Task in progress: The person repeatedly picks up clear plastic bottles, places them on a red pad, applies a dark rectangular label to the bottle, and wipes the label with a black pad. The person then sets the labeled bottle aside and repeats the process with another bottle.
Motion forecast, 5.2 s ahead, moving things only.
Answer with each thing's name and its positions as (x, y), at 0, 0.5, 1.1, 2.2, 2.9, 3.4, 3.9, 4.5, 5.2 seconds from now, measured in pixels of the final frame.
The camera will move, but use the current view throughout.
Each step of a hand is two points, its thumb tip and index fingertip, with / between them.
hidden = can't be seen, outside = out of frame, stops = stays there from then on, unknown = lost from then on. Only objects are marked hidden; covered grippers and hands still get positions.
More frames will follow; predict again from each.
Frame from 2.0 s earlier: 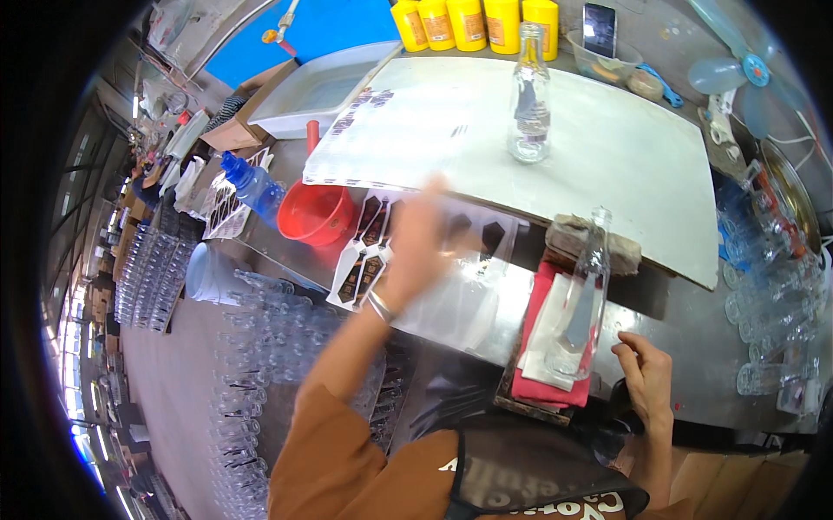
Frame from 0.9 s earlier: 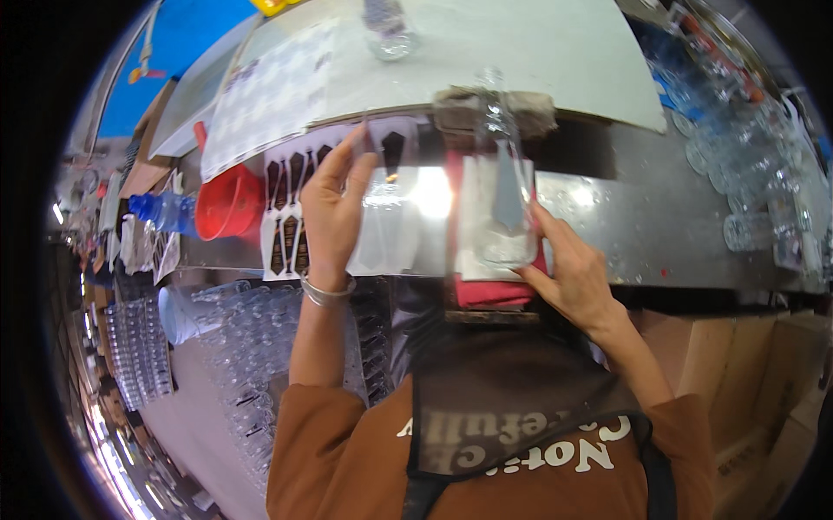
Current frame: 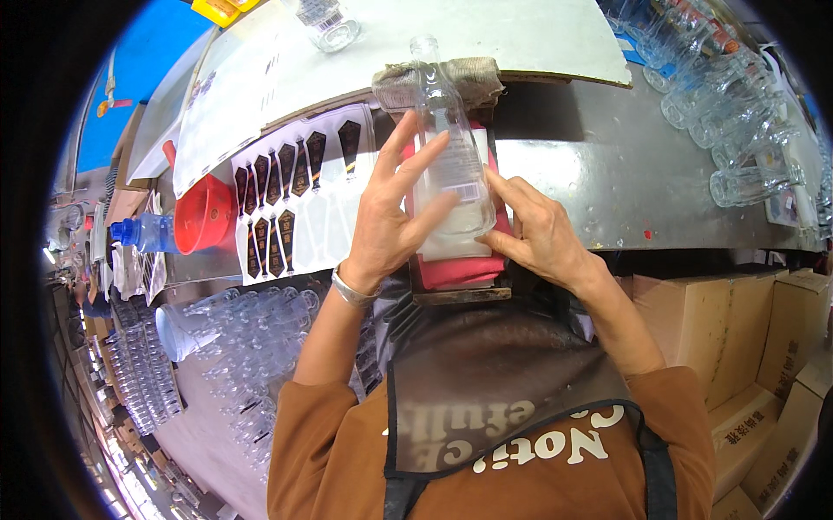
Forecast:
clear bottle: (450, 149) (448, 149) (451, 160) (437, 132) (441, 142) (442, 166) outside outside outside
clear bottle: hidden hidden hidden hidden hidden hidden hidden (697, 96) (438, 145)
black wiping pad: hidden (520, 243) (545, 193) hidden (450, 183) (545, 171) (621, 168) (712, 104) (538, 196)
clear barcode label: (454, 166) (448, 162) (453, 163) hidden hidden hidden hidden outside outside
left hand: (456, 198)/(446, 135) (440, 182)/(437, 132) (446, 180)/(438, 130) (474, 241)/(379, 161) (446, 243)/(385, 170) (422, 58)/(405, 33) unknown
right hand: (487, 235)/(485, 167) (476, 175)/(471, 156) (534, 133)/(511, 145) (454, 197)/(443, 185) (471, 192)/(470, 172) (456, 154)/(459, 140) (641, 145)/(621, 134) (712, 63)/(718, 62) (504, 123)/(496, 102)

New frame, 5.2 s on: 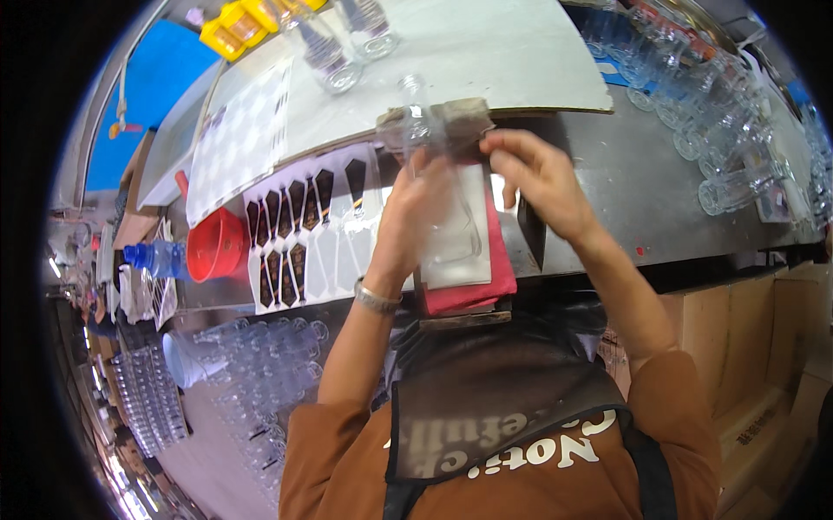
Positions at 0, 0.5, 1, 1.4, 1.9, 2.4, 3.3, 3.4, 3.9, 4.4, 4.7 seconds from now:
black wiping pad: (531, 224) (545, 252) (557, 278) (562, 282) (560, 279) hidden hidden hidden (518, 277) (522, 261) (530, 168)
dark tie-shaped label: (355, 178) (355, 178) (340, 244) (359, 267) (376, 177) (452, 194) stops
left hand: (425, 179)/(425, 150) (425, 200)/(406, 167) (343, 279)/(317, 254) (384, 301)/(373, 269) (365, 203)/(371, 191) (452, 236)/(446, 201) (447, 219)/(423, 178) stops
right hand: (496, 159)/(489, 139) (492, 246)/(491, 190) (535, 220)/(530, 197) (539, 219)/(534, 202) (537, 220)/(537, 205) (489, 259)/(485, 195) (479, 203)/(473, 183) (474, 208)/(472, 187) (467, 215)/(471, 182) (488, 191)/(483, 181) (533, 145)/(518, 141)

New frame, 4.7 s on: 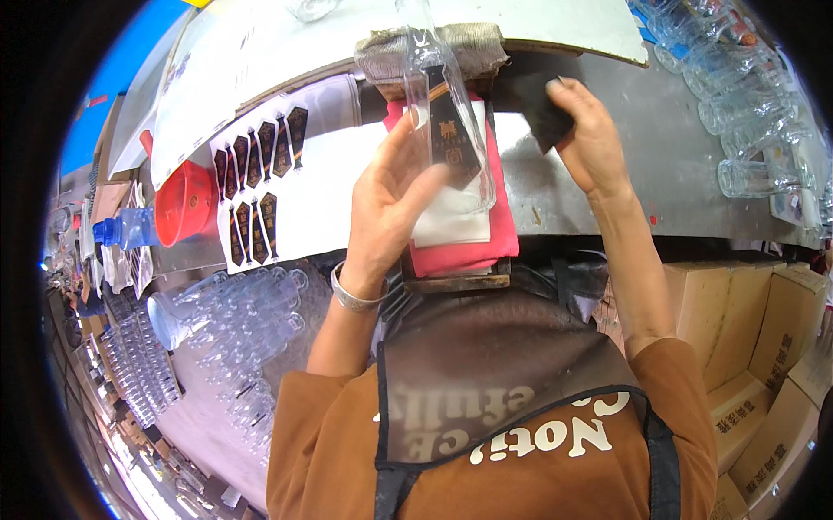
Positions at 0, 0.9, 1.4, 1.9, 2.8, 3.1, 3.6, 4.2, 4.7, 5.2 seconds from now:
clear bottle: (446, 120) (441, 129) (446, 128) (448, 131) (446, 127) (436, 113) (436, 134) (442, 127) (439, 109) (443, 128)
black wiping pad: (544, 113) (443, 88) (518, 137) (506, 125) (480, 30) (469, 73) (448, 165) (498, 61) (441, 166) (508, 183)
dark tie-shaped label: (449, 133) (447, 150) (447, 145) (452, 145) (449, 138) (448, 139) (446, 139) (443, 140) hidden hidden
left hand: (442, 173)/(412, 116) (377, 63)/(412, 86) (390, 56)/(447, 83) (401, 58)/(449, 88) (399, 139)/(385, 104) (466, 233)/(384, 145) (459, 223)/(363, 143) (454, 224)/(362, 146) (458, 224)/(370, 144) (467, 216)/(403, 135)
right hand: (552, 87)/(532, 80) (486, 103)/(475, 81) (450, 55)/(469, 98) (428, 54)/(459, 101) (490, 35)/(481, 7) (454, 160)/(426, 154) (438, 114)/(419, 97) (484, 85)/(475, 62) (479, 176)/(459, 157) (501, 186)/(494, 158)

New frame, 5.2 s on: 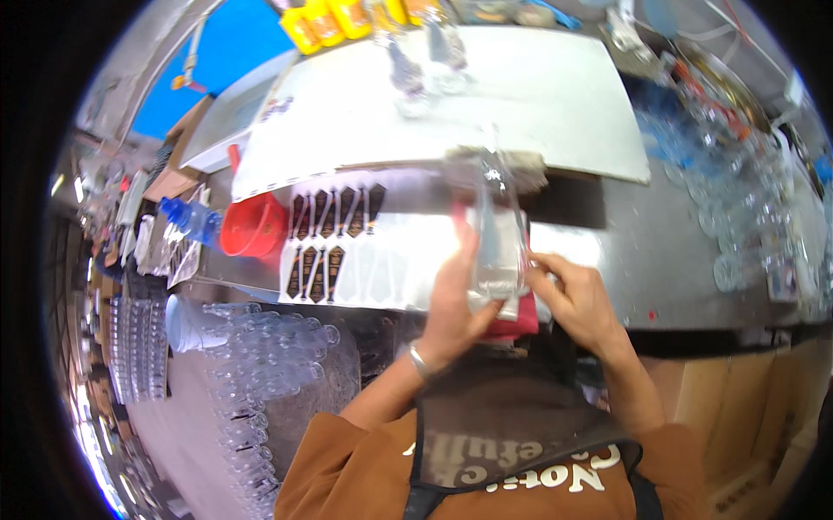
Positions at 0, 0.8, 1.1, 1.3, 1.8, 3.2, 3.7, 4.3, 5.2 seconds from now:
black wiping pad: (539, 274) (587, 299) (583, 308) (581, 325) hidden (544, 311) (537, 238) (480, 256) (524, 315)
clear barcode label: hidden (290, 112) (318, 151) (323, 160) (492, 212) (499, 236) (501, 228) (503, 219) (498, 242)
left hand: (504, 298)/(470, 227) (319, 121)/(300, 119) (344, 190)/(322, 156) (321, 176)/(317, 165) (502, 281)/(502, 221) (493, 252)/(496, 211) unknown
right hand: (533, 276)/(530, 256) (578, 250)/(580, 234) (573, 257)/(575, 240) (562, 275)/(566, 244) (515, 300)/(529, 240) (510, 255)/(517, 219) (547, 227)/(546, 207) (496, 294)/(480, 283) (529, 302)/(524, 287)

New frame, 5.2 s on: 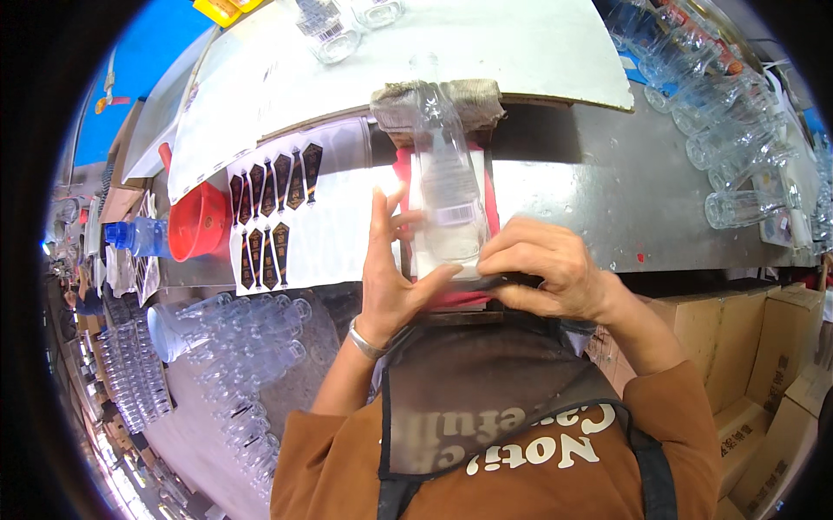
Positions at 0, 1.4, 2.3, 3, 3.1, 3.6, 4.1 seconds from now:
clear bottle: (377, 10) (377, 10) (377, 10) (377, 10) (377, 10) outside (151, 366)
clear bottle: (325, 27) (325, 27) (325, 27) (325, 27) (322, 5) (314, 16) (173, 417)
clear bottle: (446, 179) (282, 409) hidden hidden hidden hidden hidden
clear bottle: hidden hidden hidden hidden hidden (734, 135) (491, 162)
black wiping pad: (492, 279) (467, 150) (453, 146) (743, 138) (718, 97) (741, 133) (521, 113)
left hand: (456, 265)/(375, 182) (254, 408)/(251, 414) (206, 396)/(201, 401) outside outside outside (106, 380)/(101, 375)
right hand: (497, 262)/(487, 247) (484, 132)/(462, 115) (457, 123)/(445, 102) (756, 82)/(759, 72) (722, 50)/(735, 44) (744, 71)/(746, 73) (448, 54)/(487, 71)

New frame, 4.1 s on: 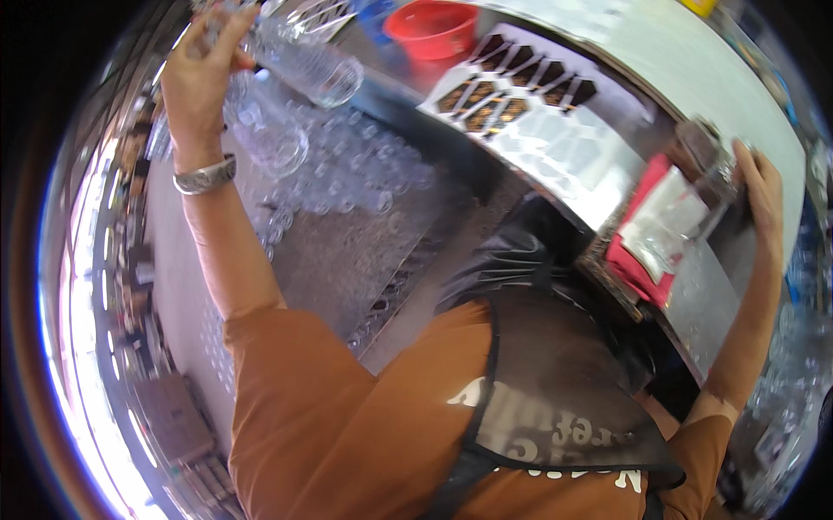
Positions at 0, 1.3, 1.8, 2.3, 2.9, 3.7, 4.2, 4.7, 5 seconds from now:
clear bottle: (306, 62) (317, 214) (331, 216) hidden hidden hidden hidden hidden hidden
clear bottle: (265, 123) (315, 258) hidden hidden hidden hidden hidden hidden hidden
clear bottle: (686, 218) (751, 236) (773, 255) (699, 218) (679, 202) (686, 206) (686, 206) (683, 192) (690, 192)
black wiping pad: (738, 211) (793, 252) (811, 279) (710, 290) (671, 295) (674, 317) (678, 319) (652, 314) (656, 314)
dark tie-shaped label: (508, 113) (508, 113) (508, 113) (508, 113) (508, 113) (515, 109) (516, 162) (701, 195) (690, 219)
left hand: (251, 17)/(237, 19) (286, 223)/(273, 223) (272, 208)/(266, 212) (230, 201)/(230, 208) (644, 266)/(688, 192) (545, 138)/(525, 95) (507, 184)/(521, 156) (677, 181)/(698, 181) (665, 227)/(686, 225)
right hand: (736, 141)/(739, 170) (792, 193)/(788, 209) (806, 218)/(800, 225) (727, 230)/(716, 228) (690, 236)/(689, 219) (697, 268)/(695, 249) (703, 271)/(706, 250) (664, 258)/(681, 233) (668, 259)/(684, 230)

